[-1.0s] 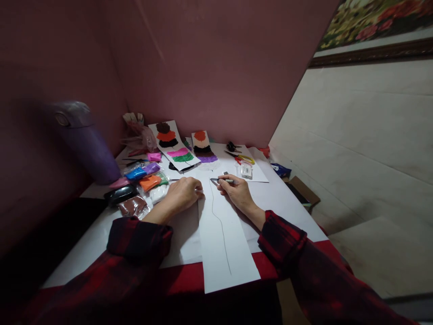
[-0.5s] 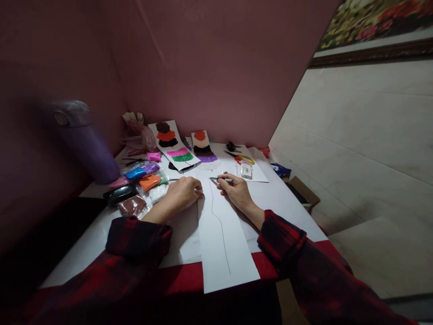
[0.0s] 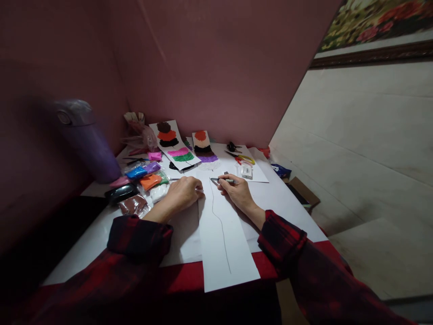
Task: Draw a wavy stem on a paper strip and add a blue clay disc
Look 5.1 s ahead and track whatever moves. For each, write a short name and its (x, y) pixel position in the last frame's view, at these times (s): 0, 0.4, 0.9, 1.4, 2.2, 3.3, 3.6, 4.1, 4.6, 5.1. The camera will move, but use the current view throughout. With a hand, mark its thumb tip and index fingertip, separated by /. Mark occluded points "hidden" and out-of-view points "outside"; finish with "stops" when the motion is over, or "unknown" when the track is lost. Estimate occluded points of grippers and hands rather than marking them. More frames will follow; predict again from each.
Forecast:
right hand: (219, 179)/(218, 180) (219, 180)/(218, 181) (219, 180)/(218, 180) (220, 181)/(219, 183) (219, 180)/(218, 180) (222, 181)/(222, 185) (222, 181)/(223, 184) stops

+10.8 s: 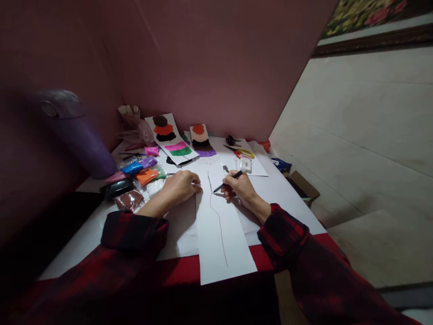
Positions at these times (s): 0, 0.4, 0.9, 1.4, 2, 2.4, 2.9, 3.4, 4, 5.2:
right hand: (223, 181)/(228, 182) (222, 182)/(228, 184) (222, 183)/(227, 185) (223, 182)/(227, 184) (223, 184)/(227, 186) (222, 183)/(227, 185) (223, 184)/(227, 186) (224, 184)/(228, 185) (222, 185)/(226, 187) (220, 187)/(227, 191)

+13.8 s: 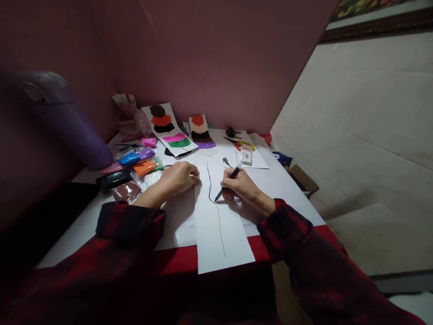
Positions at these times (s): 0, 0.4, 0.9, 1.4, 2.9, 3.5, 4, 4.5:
black pen: (227, 185) (227, 184) (228, 185) (228, 185) (240, 205) stops
right hand: (221, 185)/(228, 185) (222, 184)/(228, 185) (223, 185)/(230, 186) (224, 185)/(230, 186) (233, 200)/(237, 211) stops

